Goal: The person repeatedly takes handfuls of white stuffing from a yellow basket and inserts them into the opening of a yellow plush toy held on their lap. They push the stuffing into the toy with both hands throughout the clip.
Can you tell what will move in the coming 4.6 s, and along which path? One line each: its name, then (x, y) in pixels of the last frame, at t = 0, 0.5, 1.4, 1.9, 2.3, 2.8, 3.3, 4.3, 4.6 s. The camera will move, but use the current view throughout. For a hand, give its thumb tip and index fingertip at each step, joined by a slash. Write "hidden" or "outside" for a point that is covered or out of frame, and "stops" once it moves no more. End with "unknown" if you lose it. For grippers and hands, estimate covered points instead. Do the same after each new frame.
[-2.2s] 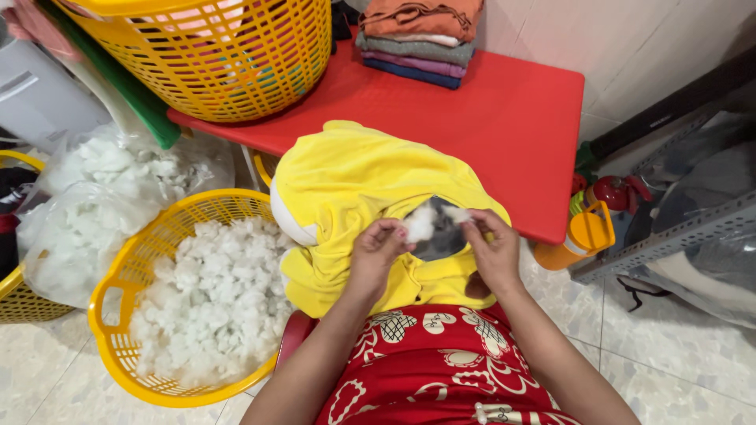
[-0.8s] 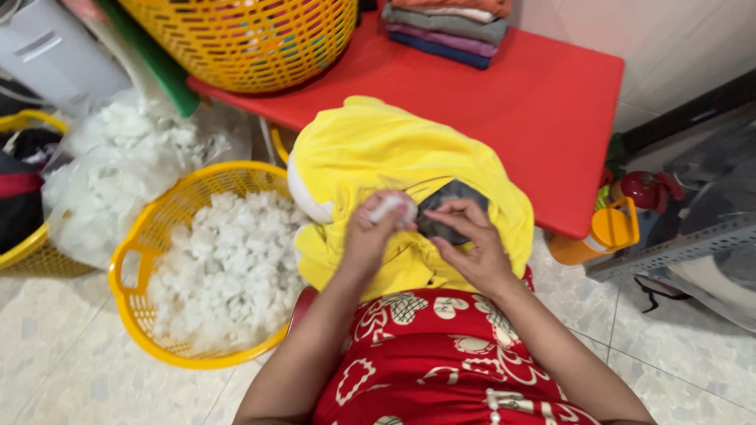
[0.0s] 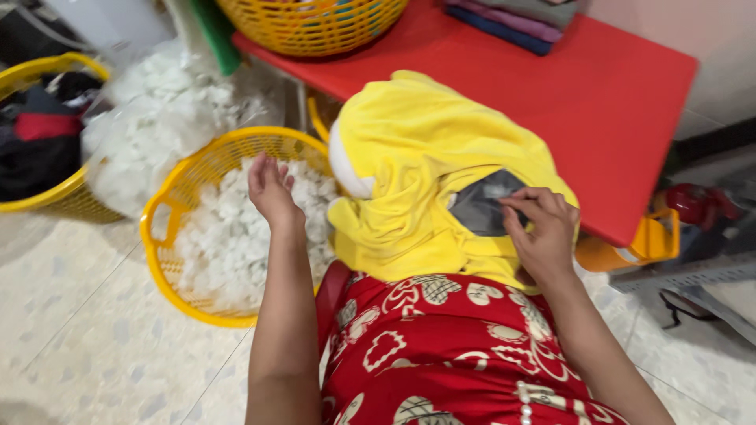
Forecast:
tuft of white stuffing: hidden (498, 191) (510, 194) (503, 203) (509, 203) (489, 187) (468, 191) (447, 185) (481, 191)
left hand: (269, 164)/(263, 155) (488, 214)/(491, 198) (483, 220)/(480, 176) (490, 201)/(499, 177) (491, 202)/(497, 194) (466, 175)/(469, 171) (444, 187)/(444, 177) (449, 192)/(451, 171) (475, 200)/(475, 183)
right hand: (506, 213)/(504, 202) (498, 209)/(512, 179) (534, 205)/(535, 201) (514, 219)/(513, 208) (520, 214)/(516, 203) (516, 216)/(515, 205) (491, 211)/(499, 177) (532, 188)/(534, 180) (507, 196)/(515, 181)

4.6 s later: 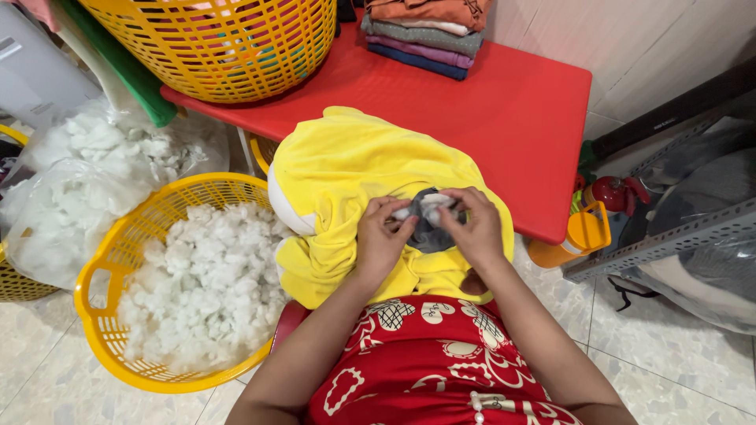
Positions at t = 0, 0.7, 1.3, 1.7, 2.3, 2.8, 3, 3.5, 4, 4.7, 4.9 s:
yellow plush toy: (380, 195) (379, 197) (377, 199) (377, 199) (381, 204) (383, 206) (382, 206) (383, 204) (405, 201) (380, 202) (381, 201)
tuft of white stuffing: (416, 210) (423, 211) (422, 219) (424, 217) (320, 195) hidden hidden hidden hidden hidden hidden
tuft of white stuffing: hidden hidden hidden hidden hidden (432, 214) (431, 213) (431, 217) (446, 214) (442, 212) (407, 229)
left hand: (413, 219)/(410, 203) (413, 220)/(416, 203) (424, 231)/(430, 208) (419, 229)/(423, 211) (321, 196)/(317, 183) (245, 210)/(216, 200) (330, 203)/(324, 188) (431, 246)/(422, 210) (438, 247)/(421, 210) (431, 241)/(421, 209) (410, 227)/(413, 211)
right hand: (440, 211)/(444, 196) (439, 212)/(445, 202) (437, 220)/(441, 213) (446, 213)/(446, 206) (412, 229)/(407, 215) (444, 221)/(439, 209) (445, 228)/(443, 210) (434, 230)/(437, 221) (448, 227)/(454, 217) (439, 219)/(435, 206) (427, 239)/(422, 220)

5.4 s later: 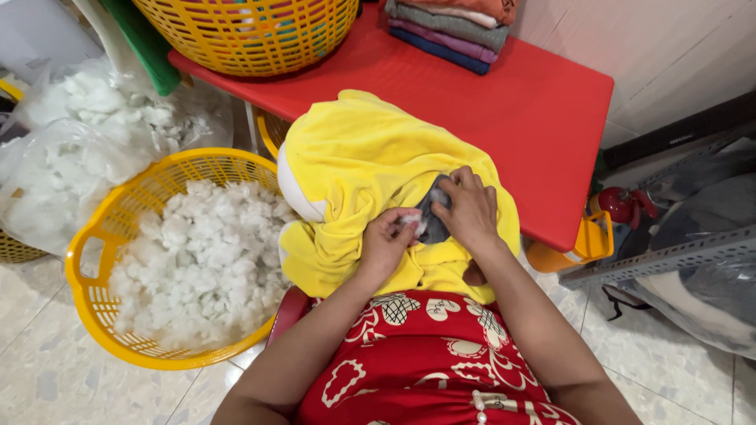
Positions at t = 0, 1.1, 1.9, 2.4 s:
tuft of white stuffing: (412, 222) (436, 219) (430, 217) (319, 175)
left hand: (414, 227)/(419, 214) (426, 227)/(432, 213) (421, 223)/(427, 212) (318, 184)/(316, 170)
right hand: (435, 207)/(441, 188) (446, 228)/(440, 207) (439, 227)/(437, 204) (448, 186)/(444, 172)

